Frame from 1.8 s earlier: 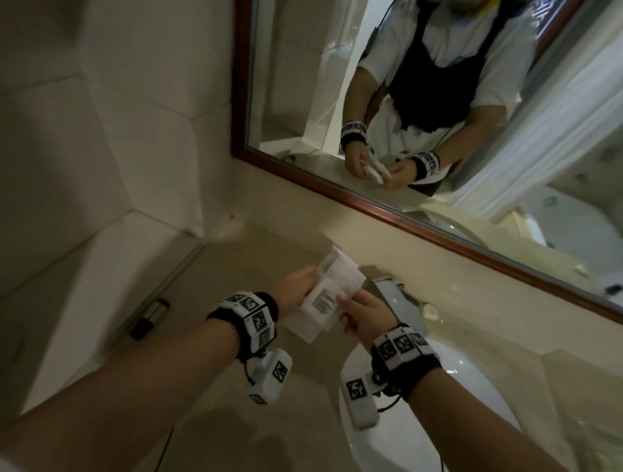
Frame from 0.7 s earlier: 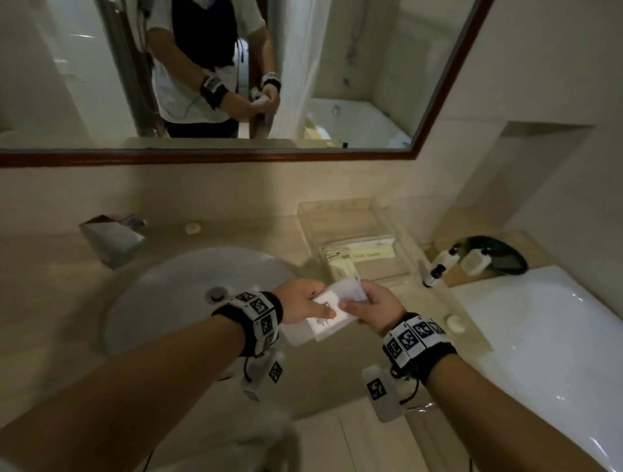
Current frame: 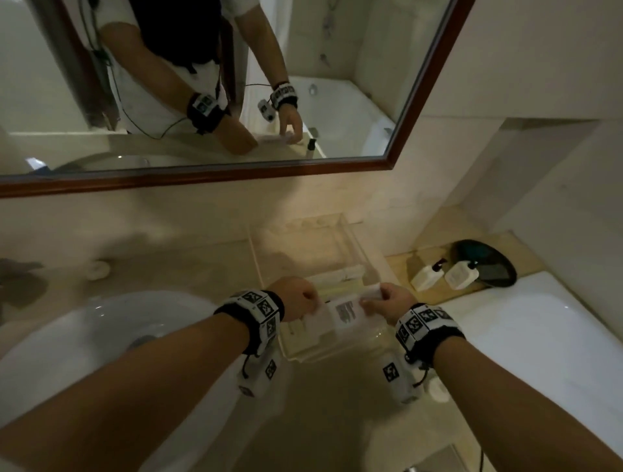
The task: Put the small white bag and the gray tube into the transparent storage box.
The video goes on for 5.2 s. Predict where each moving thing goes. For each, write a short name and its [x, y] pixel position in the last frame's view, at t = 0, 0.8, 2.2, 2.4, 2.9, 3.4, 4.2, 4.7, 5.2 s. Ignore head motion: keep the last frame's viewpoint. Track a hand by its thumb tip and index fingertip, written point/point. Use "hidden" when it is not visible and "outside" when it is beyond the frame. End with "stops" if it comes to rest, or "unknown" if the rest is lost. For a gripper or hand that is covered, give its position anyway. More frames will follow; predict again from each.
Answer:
small white bag: [344, 312] [367, 299] [379, 304] [369, 312] stops
gray tube in clear wrapper: hidden hidden [367, 304] [364, 305] [352, 288] [351, 278] [337, 302] [347, 301] [336, 301]
left hand: [317, 301]/[314, 311] [311, 295]/[307, 302] [327, 317]/[335, 295] [325, 310]/[336, 299] [333, 305]/[334, 304] [310, 301]/[307, 296] [325, 309]/[331, 294] [328, 311]/[332, 291] [385, 319]/[386, 299]
right hand: [359, 303]/[366, 301] [356, 294]/[359, 287] [369, 292]/[367, 291] [371, 293]/[366, 287] [369, 279]/[375, 278] [340, 265]/[337, 262] [357, 304]/[359, 308] [365, 293]/[357, 288] [397, 299]/[390, 291]

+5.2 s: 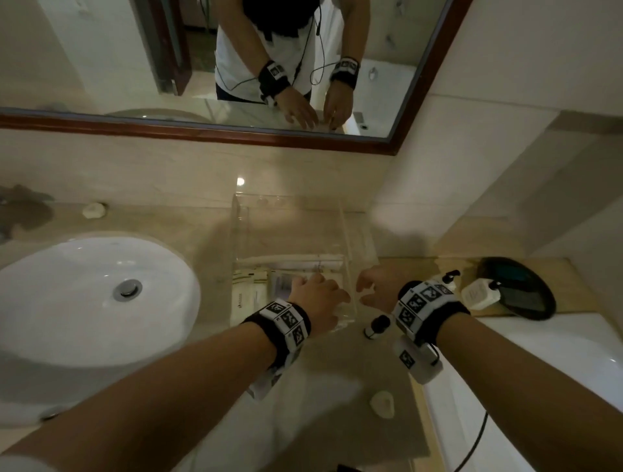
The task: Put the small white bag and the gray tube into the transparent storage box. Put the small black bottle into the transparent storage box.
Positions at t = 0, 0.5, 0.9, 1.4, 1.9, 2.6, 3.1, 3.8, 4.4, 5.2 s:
small black bottle with white label: [377, 327] [368, 325] [327, 288] [189, 275] outside outside outside outside outside [221, 283]
small black bottle with white label: hidden hidden hidden outside outside outside outside outside outside [208, 290]
left hand: [339, 314]/[350, 294] [359, 334]/[365, 308] [324, 299]/[305, 310] [199, 299]/[177, 314] outside outside outside outside outside [199, 300]/[208, 280]
right hand: [359, 296]/[357, 286] [367, 328]/[367, 318] [317, 304]/[322, 282] [179, 294]/[181, 282] outside outside outside outside outside [214, 307]/[214, 299]

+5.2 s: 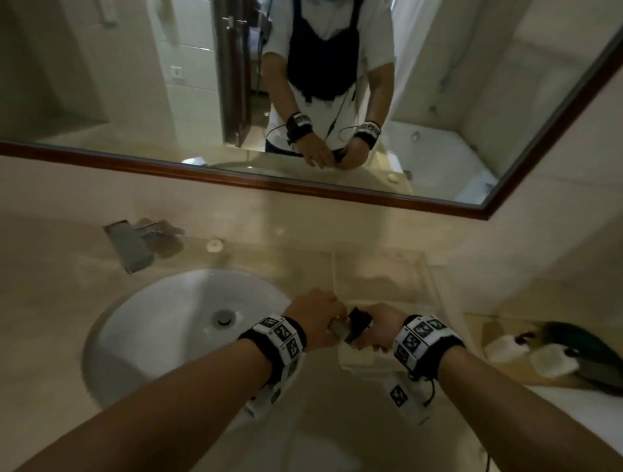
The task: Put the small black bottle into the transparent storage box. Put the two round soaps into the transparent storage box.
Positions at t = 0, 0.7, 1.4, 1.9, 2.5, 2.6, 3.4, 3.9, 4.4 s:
small black bottle with white label: [359, 322] [439, 352] [420, 360] [421, 359] [432, 359] stops
small black bottle with white label: [340, 328] [414, 360] stops
round white soap: hidden [497, 466] [497, 466] [497, 466] [497, 466] [497, 466] [436, 402] [302, 361] [140, 321]
left hand: [336, 336]/[339, 318] [398, 354]/[392, 357] [392, 355]/[392, 352] [397, 357]/[399, 352] [453, 392]/[462, 378] [466, 409]/[474, 394] [445, 420]/[452, 373] [313, 362]/[314, 346] [147, 328]/[142, 312]
right hand: [349, 344]/[351, 336] [448, 356]/[434, 352] [429, 356]/[420, 357] [433, 358]/[425, 356] [472, 385]/[464, 380] [480, 419]/[481, 412] [434, 405]/[426, 393] [302, 354]/[303, 346] [200, 287]/[207, 278]

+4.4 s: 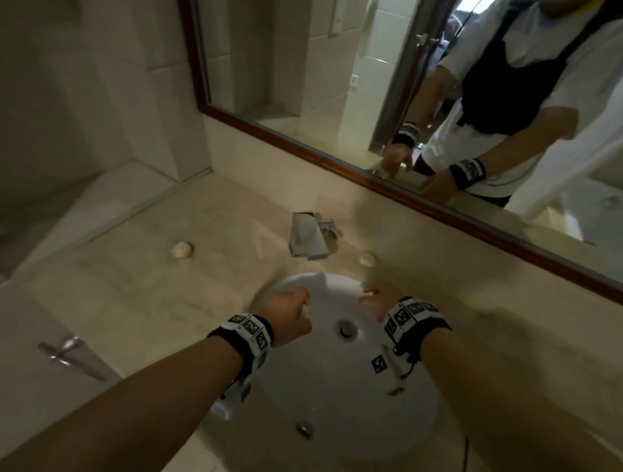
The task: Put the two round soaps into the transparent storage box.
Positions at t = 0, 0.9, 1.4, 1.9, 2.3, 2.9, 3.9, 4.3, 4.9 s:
round white soap: [306, 310] [267, 270] hidden hidden hidden [284, 302] outside outside outside
round white soap: [367, 260] [327, 279] [300, 293] [234, 262] [261, 278] [309, 307] outside outside outside
round yellowish soap: [181, 250] [181, 250] [181, 250] [190, 255] [199, 259] [298, 302] hidden hidden hidden
left hand: [308, 320]/[306, 302] [274, 272]/[269, 268] [262, 272]/[262, 272] [189, 251]/[193, 232] [207, 263]/[209, 253] [305, 310]/[297, 297] outside outside outside/[600, 469]
right hand: [356, 300]/[361, 292] [355, 266]/[362, 256] [302, 303]/[301, 298] [235, 268]/[227, 270] [227, 261]/[226, 267] [294, 279]/[286, 289] outside outside outside

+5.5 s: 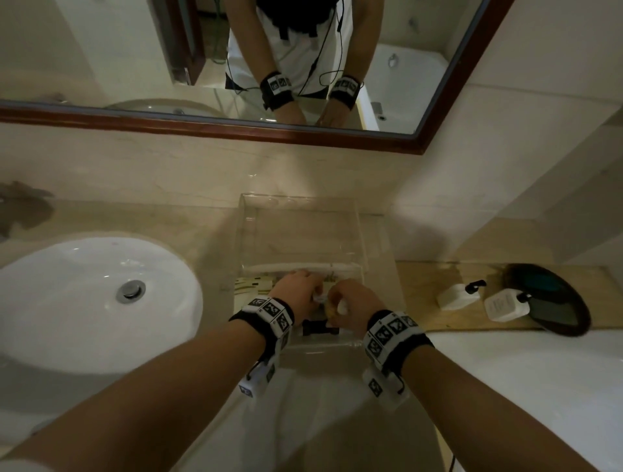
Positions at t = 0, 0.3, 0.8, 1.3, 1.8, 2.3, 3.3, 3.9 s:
round white soap: [320, 299] [325, 297] [342, 290] [333, 291] [326, 286] stops
round white soap: [343, 307] [361, 290] [360, 287] hidden hidden hidden [346, 292] [346, 292]
round yellowish soap: hidden hidden hidden [321, 313] [321, 313] [320, 314] [318, 296] [318, 296]
transparent storage box: [302, 271] [302, 271] [302, 271] [302, 271] [302, 271] [302, 271] [301, 267] [301, 258]
left hand: [320, 299]/[320, 288] [325, 301]/[326, 291] [338, 308]/[337, 308] [316, 296]/[317, 292] [316, 300]/[315, 298] [313, 299]/[307, 302] [291, 346]/[297, 304] [288, 331]/[290, 286]
right hand: [327, 321]/[331, 297] [343, 293]/[349, 284] [356, 294]/[360, 281] [334, 295]/[337, 276] [338, 291]/[338, 288] [325, 323]/[332, 318] [316, 336]/[319, 323] [318, 326]/[314, 302]

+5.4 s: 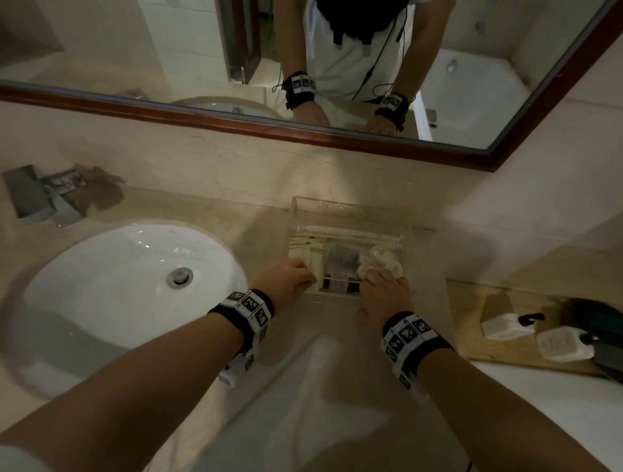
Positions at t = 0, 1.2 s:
left hand: [310, 280]/[314, 280] [300, 271]/[320, 253]
right hand: [357, 307]/[362, 289] [360, 287]/[362, 257]

